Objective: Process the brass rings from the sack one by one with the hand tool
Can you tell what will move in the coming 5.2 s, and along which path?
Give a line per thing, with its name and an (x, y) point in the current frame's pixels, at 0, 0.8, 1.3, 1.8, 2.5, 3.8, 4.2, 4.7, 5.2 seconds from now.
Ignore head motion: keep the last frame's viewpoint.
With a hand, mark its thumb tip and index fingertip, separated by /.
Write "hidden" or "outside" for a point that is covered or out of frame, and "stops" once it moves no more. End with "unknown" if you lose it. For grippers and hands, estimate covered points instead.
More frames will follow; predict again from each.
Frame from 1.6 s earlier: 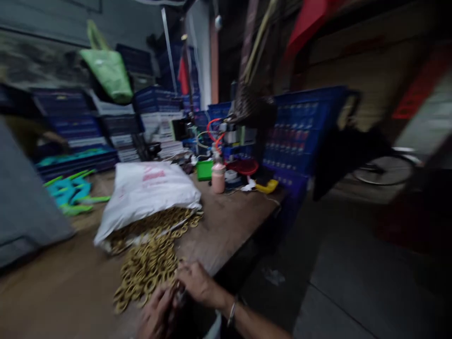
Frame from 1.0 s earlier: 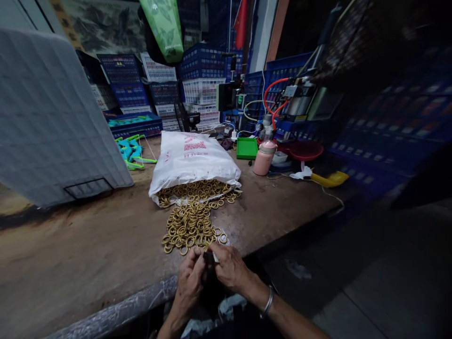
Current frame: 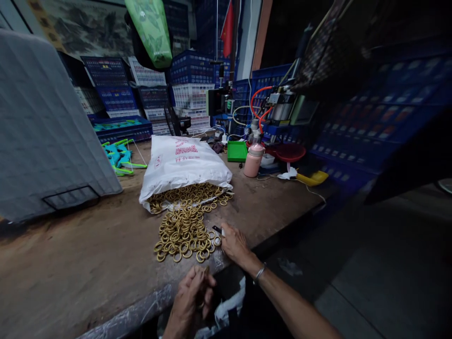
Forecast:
small hand snips: (218, 230) (214, 229) (206, 241) (206, 240) (199, 263) (207, 249) (200, 268) (201, 270) (219, 236)
brass ring: hidden hidden (196, 257) (194, 261) (190, 263) (195, 269) (191, 267) (191, 269) hidden
left hand: (204, 272)/(211, 284) (196, 250)/(195, 248) (198, 257)/(198, 258) (196, 259)/(198, 269) (194, 263)/(194, 269) (192, 277)/(195, 288) (192, 272)/(194, 277) (193, 279)/(195, 286) (187, 269)/(195, 281)
right hand: (224, 238)/(220, 235) (210, 231)/(208, 233) (197, 249)/(199, 252) (195, 248)/(200, 260) (205, 268)/(198, 267) (212, 256)/(204, 255) (210, 275)/(197, 272) (204, 275)/(197, 278) (222, 239)/(219, 236)

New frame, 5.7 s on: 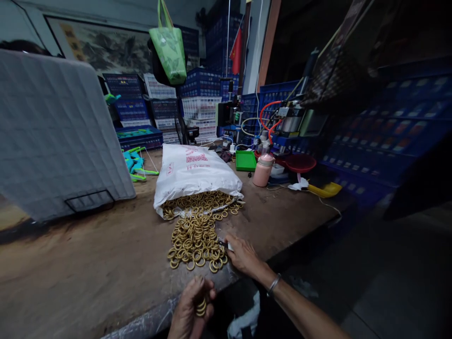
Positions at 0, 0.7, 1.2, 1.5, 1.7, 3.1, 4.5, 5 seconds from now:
small hand snips: (225, 245) (217, 258) (215, 261) (215, 258) (214, 258) (201, 235) (202, 245) (203, 254)
handful of brass rings: (201, 307) hidden hidden hidden hidden (189, 308) hidden hidden
left hand: (205, 278)/(206, 282) (204, 265)/(205, 271) (207, 273)/(209, 276) (204, 271)/(207, 279) (203, 270)/(206, 281) (191, 277)/(198, 285) (195, 257)/(196, 261) (197, 263)/(196, 267)
right hand: (231, 250)/(225, 246) (211, 263)/(212, 263) (206, 264)/(211, 274) (205, 260)/(208, 273) (205, 260)/(207, 275) (205, 240)/(200, 237) (193, 248)/(199, 259) (195, 259)/(197, 261)

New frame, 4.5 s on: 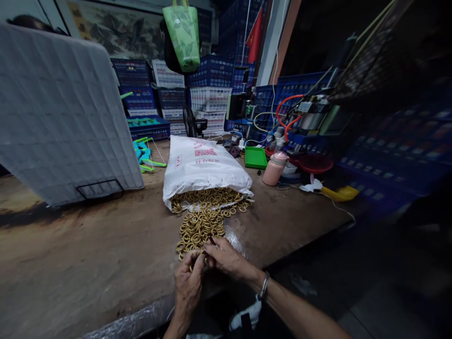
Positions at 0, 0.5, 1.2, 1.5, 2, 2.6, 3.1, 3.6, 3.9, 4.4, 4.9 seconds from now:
small hand snips: (213, 242) (213, 250) (221, 253) (210, 264) (219, 224) (209, 224) (221, 246) (219, 246) (218, 250) (220, 249) (210, 261)
brass ring: (203, 254) (203, 257) (207, 260) (202, 264) hidden hidden hidden hidden hidden hidden hidden
brass ring: hidden hidden hidden hidden hidden hidden (207, 249) (209, 253) (207, 256) (210, 258) (202, 262)
left hand: (207, 254)/(207, 258) (208, 259)/(206, 262) (206, 262)/(206, 269) (208, 264)/(206, 267) (203, 268)/(206, 273) (196, 263)/(199, 268) (202, 252)/(204, 254) unknown
right hand: (204, 244)/(209, 255) (206, 254)/(207, 256) (215, 255)/(212, 260) (221, 271)/(213, 268) (223, 232)/(218, 227) (214, 228)/(212, 228) (211, 245)/(213, 252) (211, 248)/(214, 256) (209, 251)/(213, 258) (214, 249)/(215, 257) (220, 261)/(213, 257)

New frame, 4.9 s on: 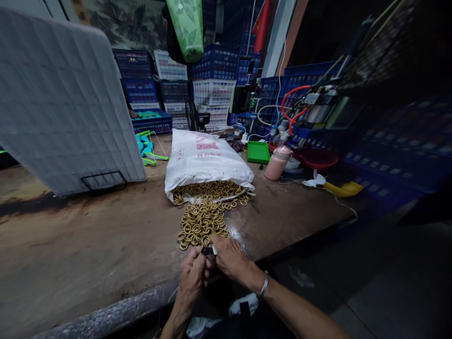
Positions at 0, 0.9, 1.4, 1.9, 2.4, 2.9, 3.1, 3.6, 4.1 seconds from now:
small hand snips: (210, 250) (201, 222) (219, 215) (221, 222) (215, 237) (215, 235) (216, 237) (216, 235) (206, 213)
handful of brass rings: hidden (191, 271) (194, 268) hidden hidden hidden hidden hidden (202, 283)
brass ring: hidden hidden (211, 217) (207, 234) (206, 241) (206, 242) (205, 240) (209, 252) hidden
left hand: (207, 252)/(207, 260) (191, 252)/(197, 256) (195, 244)/(198, 254) (202, 238)/(204, 238) (208, 243)/(208, 252) (205, 243)/(205, 252) (202, 243)/(203, 250) (208, 252)/(208, 264) (207, 257)/(209, 262)
right hand: (219, 251)/(213, 247) (207, 225)/(204, 222) (214, 215)/(212, 219) (210, 229)/(211, 232) (206, 235)/(210, 243) (208, 233)/(208, 241) (211, 238)/(208, 243) (221, 239)/(214, 234) (211, 216)/(210, 214)

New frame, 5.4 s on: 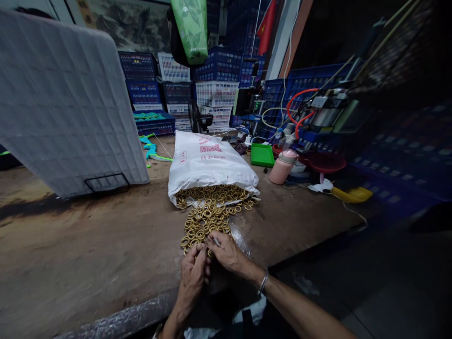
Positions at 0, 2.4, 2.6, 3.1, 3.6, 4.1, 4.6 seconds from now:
small hand snips: (215, 241) (216, 239) (218, 251) (219, 251) (216, 256) (240, 241) (226, 254)
brass ring: hidden (210, 238) (205, 255) (208, 256) (209, 254) (211, 258) (206, 279)
left hand: (206, 248)/(208, 252) (208, 281)/(211, 279) (202, 260)/(201, 258) (209, 258)/(210, 268) (211, 253)/(210, 259) (212, 263)/(213, 269) (208, 268)/(209, 266)
right hand: (206, 240)/(210, 249) (210, 239)/(209, 241) (210, 249)/(211, 253) (209, 252)/(212, 258) (224, 263)/(216, 260) (242, 248)/(236, 244) (231, 260)/(229, 253)

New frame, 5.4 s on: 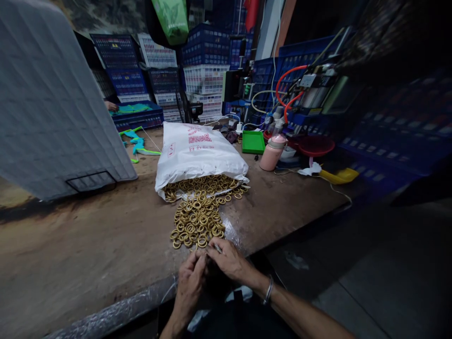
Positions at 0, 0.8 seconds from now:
small hand snips: (217, 249) (210, 259)
right hand: (209, 249)/(212, 256) (219, 262)/(211, 258)

